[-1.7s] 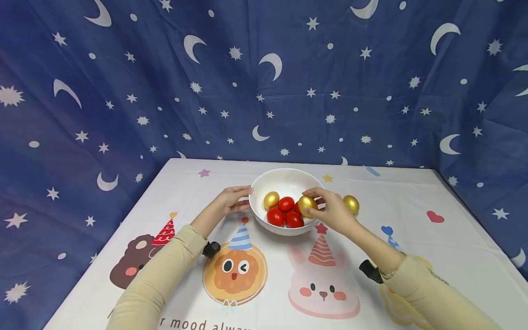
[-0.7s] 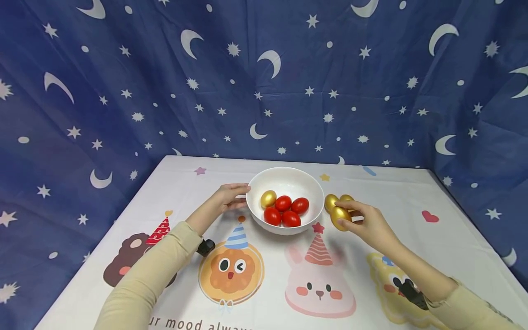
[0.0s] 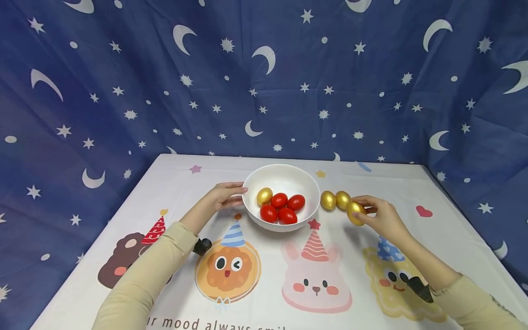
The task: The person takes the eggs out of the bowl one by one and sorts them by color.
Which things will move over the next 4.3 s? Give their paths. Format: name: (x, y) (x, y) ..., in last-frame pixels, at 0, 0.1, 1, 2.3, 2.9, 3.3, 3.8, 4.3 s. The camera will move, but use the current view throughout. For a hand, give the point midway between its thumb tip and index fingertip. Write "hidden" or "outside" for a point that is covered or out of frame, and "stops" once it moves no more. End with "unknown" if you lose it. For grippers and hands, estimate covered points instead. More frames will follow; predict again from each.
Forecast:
gold egg: (356, 213) (358, 212) (362, 202) stops
right hand: (352, 207) (353, 207) (356, 195) (355, 195) (354, 192) (355, 191) stops

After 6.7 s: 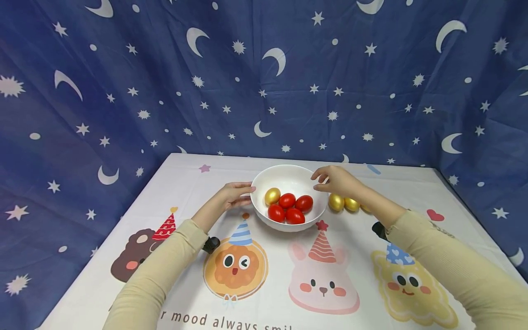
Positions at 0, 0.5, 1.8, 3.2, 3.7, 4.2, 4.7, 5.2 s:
gold egg: (272, 196) (272, 196) (272, 196) (271, 198) (273, 192) (279, 190) (283, 193) (287, 193)
right hand: (312, 185) (298, 188) (270, 185) (266, 201) (268, 193) (275, 193) (278, 195) (282, 196)

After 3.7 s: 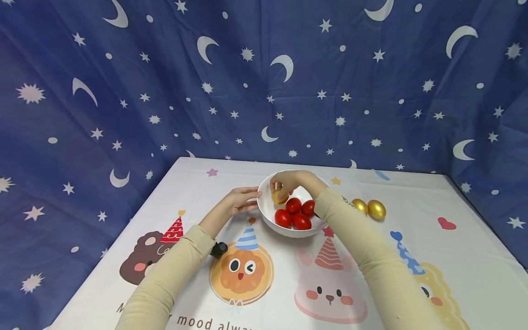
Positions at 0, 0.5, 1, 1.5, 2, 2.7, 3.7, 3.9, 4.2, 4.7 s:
gold egg: (280, 196) (286, 194) (289, 197) (293, 198) (300, 197) (315, 201) (350, 210) (356, 212) (369, 216) (386, 219)
right hand: (275, 198) (281, 197) (285, 200) (289, 200) (294, 200) (308, 204) (343, 212) (349, 215) (361, 217) (378, 216)

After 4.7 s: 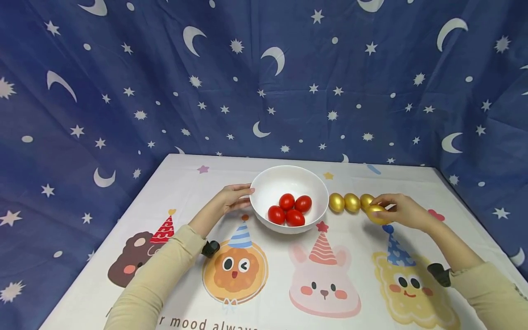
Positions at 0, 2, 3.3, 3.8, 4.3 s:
gold egg: (378, 214) (387, 207) hidden (388, 206) (388, 206)
right hand: (370, 211) (382, 200) unknown

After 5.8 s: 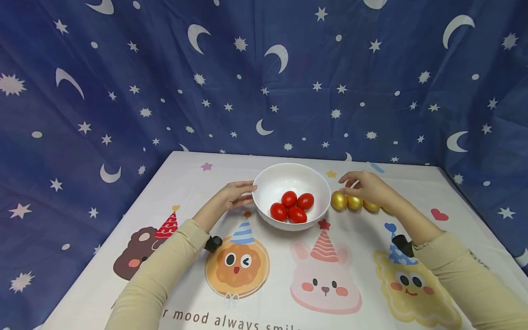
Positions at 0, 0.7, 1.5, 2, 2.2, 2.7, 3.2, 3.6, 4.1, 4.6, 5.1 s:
red egg: (297, 214) (297, 214) (295, 215) (292, 214) (293, 214) (300, 211) (304, 204) (309, 202) (312, 201) (317, 198) (325, 202)
right hand: (338, 190) (310, 195) (290, 213) (289, 215) (290, 214) (295, 210) (299, 204) (303, 202) (306, 199) (311, 196) (321, 198)

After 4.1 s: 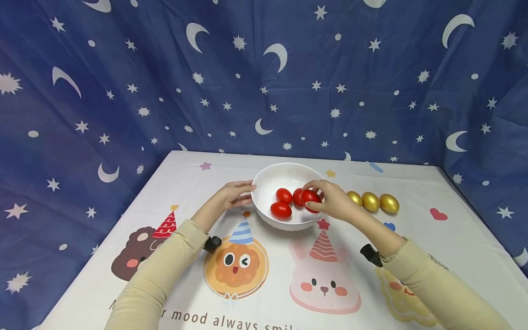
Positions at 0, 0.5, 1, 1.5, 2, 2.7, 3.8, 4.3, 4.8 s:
red egg: (311, 201) (316, 198) (324, 202) (336, 207) (345, 215) (345, 224) stops
right hand: (305, 199) (310, 196) (320, 198) (333, 203) (341, 210) (340, 218) (336, 222) stops

